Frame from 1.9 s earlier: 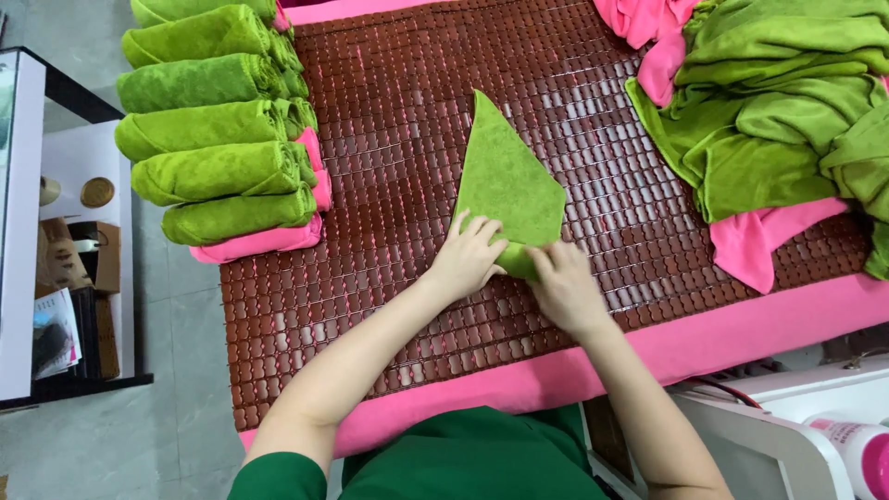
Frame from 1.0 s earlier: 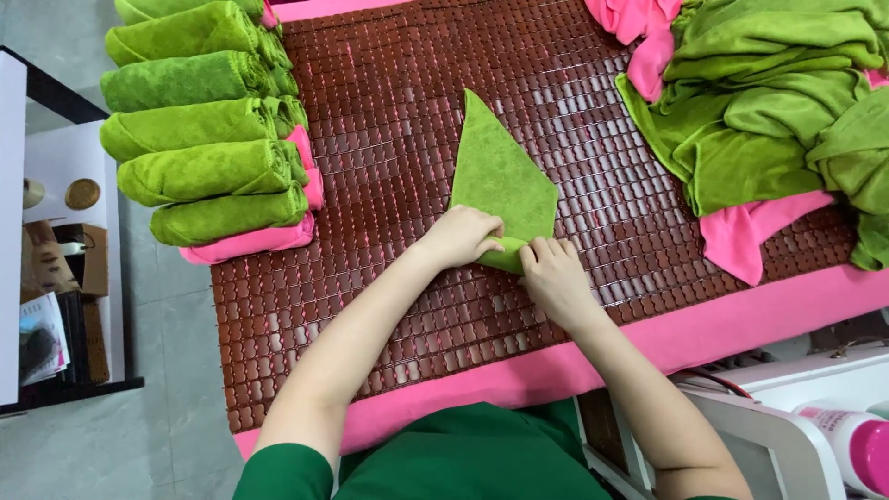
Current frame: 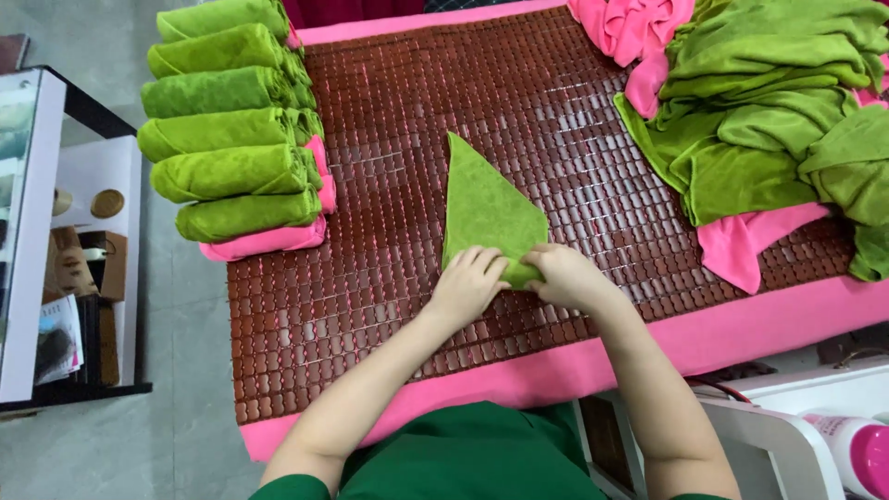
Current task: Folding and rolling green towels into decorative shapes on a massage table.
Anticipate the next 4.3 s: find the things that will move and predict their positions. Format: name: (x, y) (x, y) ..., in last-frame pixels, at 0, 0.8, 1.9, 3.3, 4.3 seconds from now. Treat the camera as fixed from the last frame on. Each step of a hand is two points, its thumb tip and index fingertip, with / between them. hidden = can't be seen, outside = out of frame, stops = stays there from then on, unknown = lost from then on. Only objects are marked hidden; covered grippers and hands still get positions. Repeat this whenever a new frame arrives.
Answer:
green towel: (490, 222) (488, 220) (488, 216) (488, 215) (480, 201)
left hand: (508, 283)/(506, 260) (512, 252)/(495, 252) (509, 276)/(495, 232) (485, 260)/(489, 224) (497, 229)/(494, 213)
right hand: (532, 289)/(525, 269) (522, 257)/(524, 254) (522, 220)/(523, 212) (519, 260)/(512, 233) (513, 227)/(509, 219)

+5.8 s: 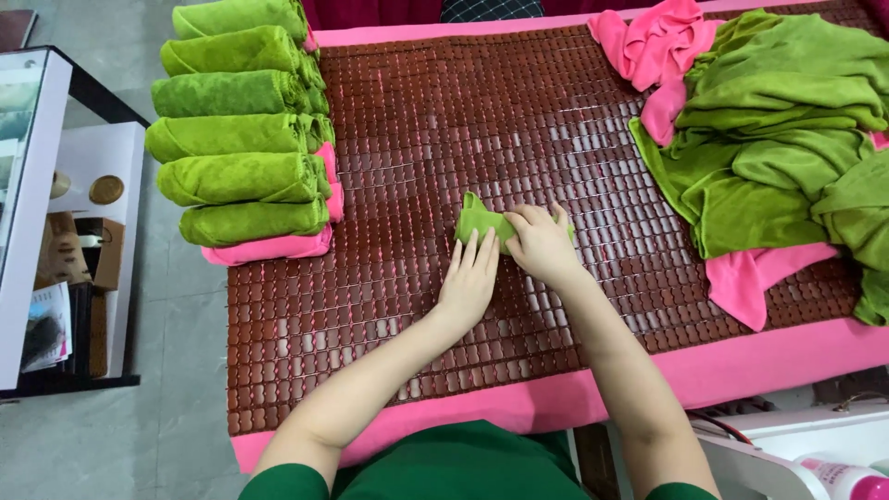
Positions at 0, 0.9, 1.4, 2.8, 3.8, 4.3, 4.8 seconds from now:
green towel: (500, 226) (498, 197) (544, 225) (520, 263) (521, 263) (518, 264) (522, 272)
left hand: (489, 269)/(497, 239) (522, 230)/(508, 198) (462, 222)/(467, 199) (521, 255)/(522, 254) (506, 256)/(524, 253) (498, 260)/(515, 260) (519, 263)/(526, 262)
right hand: (517, 240)/(509, 217) (541, 257)/(568, 228) (586, 245)/(595, 239) (532, 265)/(519, 270) (549, 257)/(542, 264) (528, 260)/(533, 256) (524, 283)/(533, 271)

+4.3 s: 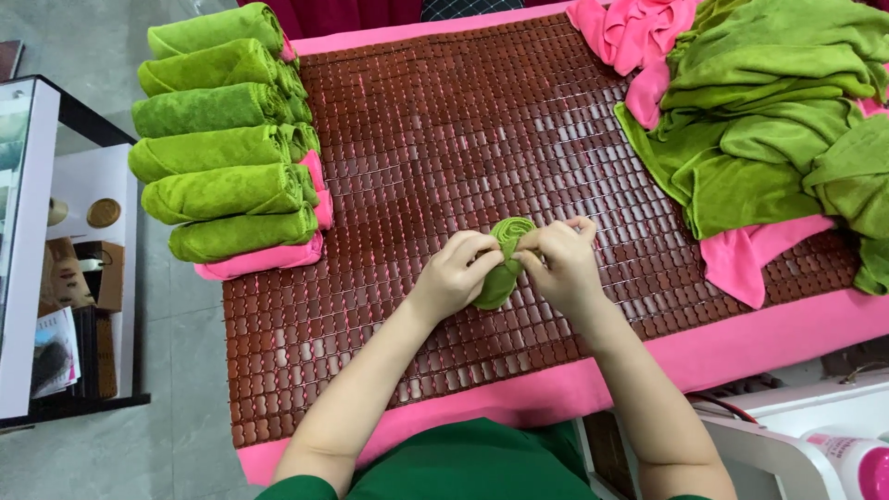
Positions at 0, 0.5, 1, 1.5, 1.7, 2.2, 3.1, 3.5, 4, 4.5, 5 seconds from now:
green towel: (506, 258) (510, 266) (515, 270) (518, 271) (527, 265) (530, 266) (367, 163) outside (180, 20) stops
left hand: (485, 256)/(503, 255) (506, 258)/(513, 256) (520, 265)/(512, 260) (523, 267)/(517, 264) (520, 263)/(525, 255) (525, 302)/(525, 258) (366, 183)/(391, 134) (159, 41)/outside (190, 62)/outside (356, 100)/(372, 70) (477, 259)/(481, 240)
right hand: (515, 254)/(520, 250) (513, 278)/(521, 264) (516, 281)/(525, 265) (520, 286)/(531, 273) (530, 271)/(545, 268) (545, 251)/(545, 236) (508, 268)/(506, 250) (502, 276)/(498, 272) (503, 280)/(500, 280) (503, 274)/(501, 274) (695, 181)/(716, 155)

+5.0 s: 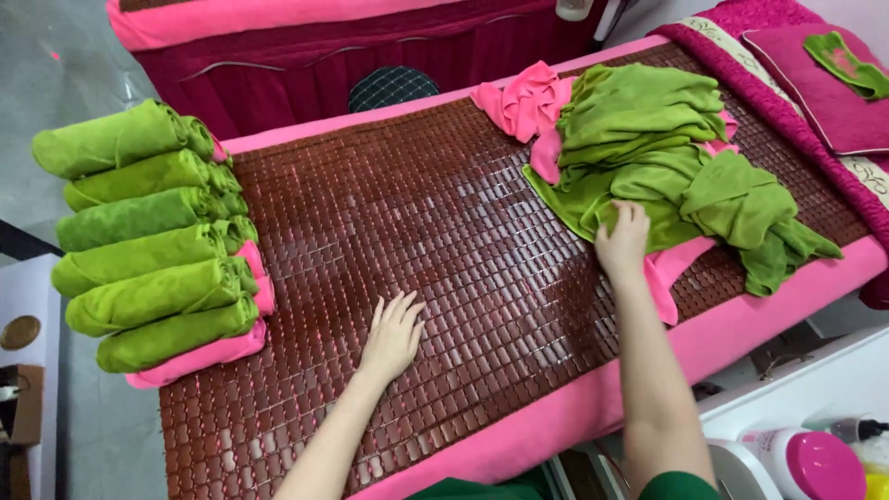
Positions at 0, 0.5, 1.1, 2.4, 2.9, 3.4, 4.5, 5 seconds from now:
green towel: (645, 111) (645, 111) (660, 100) (428, 323) (410, 334) (430, 307) (479, 331) (435, 303)
left hand: (422, 324)/(423, 305) (420, 324)/(423, 307) (419, 322)/(422, 306) (437, 258)/(453, 258) (399, 383)/(395, 358) (425, 362)/(425, 331) (319, 350)/(313, 336) (331, 220)/(335, 213)
right hand: (599, 226)/(609, 203) (568, 166)/(580, 150) (693, 117)/(704, 117) (438, 291)/(415, 235) (407, 348)/(399, 347) (426, 393)/(430, 339) (633, 326)/(624, 288) (545, 215)/(542, 223)

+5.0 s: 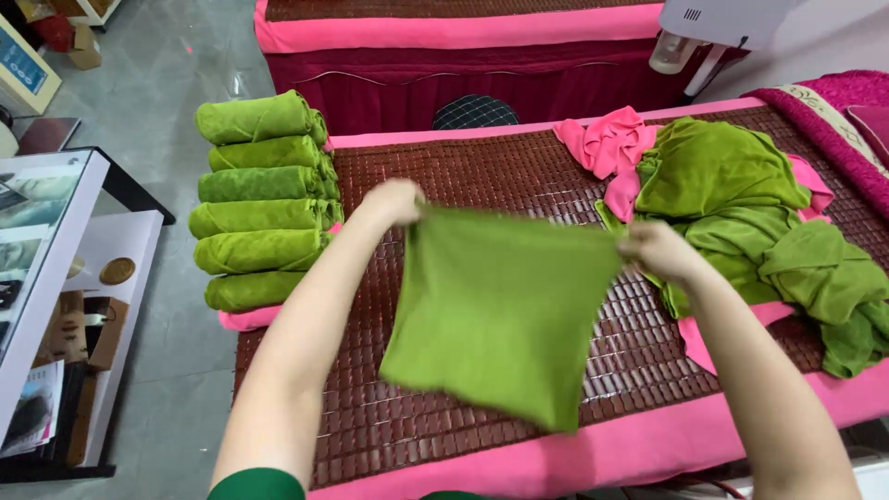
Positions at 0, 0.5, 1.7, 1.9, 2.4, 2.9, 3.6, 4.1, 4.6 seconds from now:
green towel: (497, 308) (553, 106) (520, 64) (598, 43) (477, 239) (483, 276) (483, 284) (467, 252) (468, 236)
left hand: (421, 213)/(424, 208) (376, 57)/(388, 42) (401, 45)/(420, 34) (403, 85)/(437, 68) (386, 341)/(406, 331) (378, 408)/(407, 389) (391, 447)/(390, 439) (376, 438)/(379, 430) (368, 434)/(370, 424)

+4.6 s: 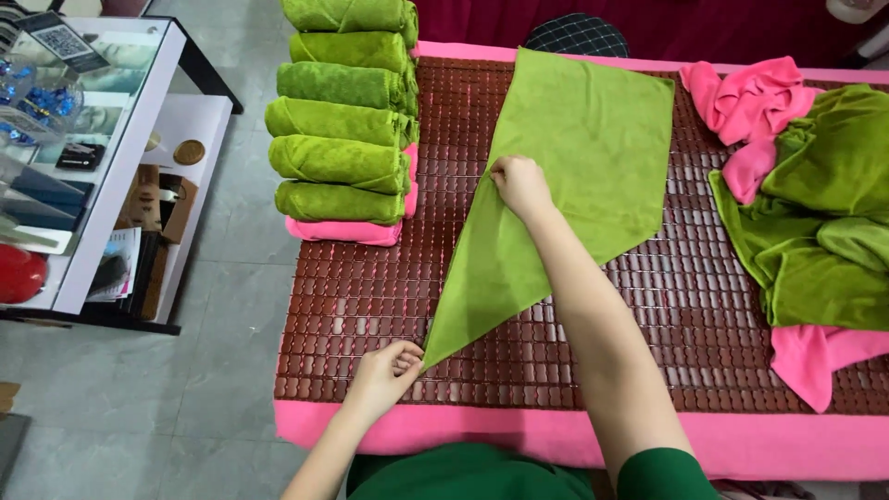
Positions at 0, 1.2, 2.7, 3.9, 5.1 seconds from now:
green towel: (563, 187) (546, 217) (524, 272) (508, 263) (546, 291)
left hand: (419, 367)/(423, 357) (372, 345)/(428, 322) (573, 376)/(583, 374) (479, 250)/(490, 236) (546, 334)/(549, 287)
right hand: (496, 172)/(493, 173) (647, 276)/(639, 273) (721, 242)/(723, 247) (654, 124)/(656, 123) (751, 326)/(775, 322)

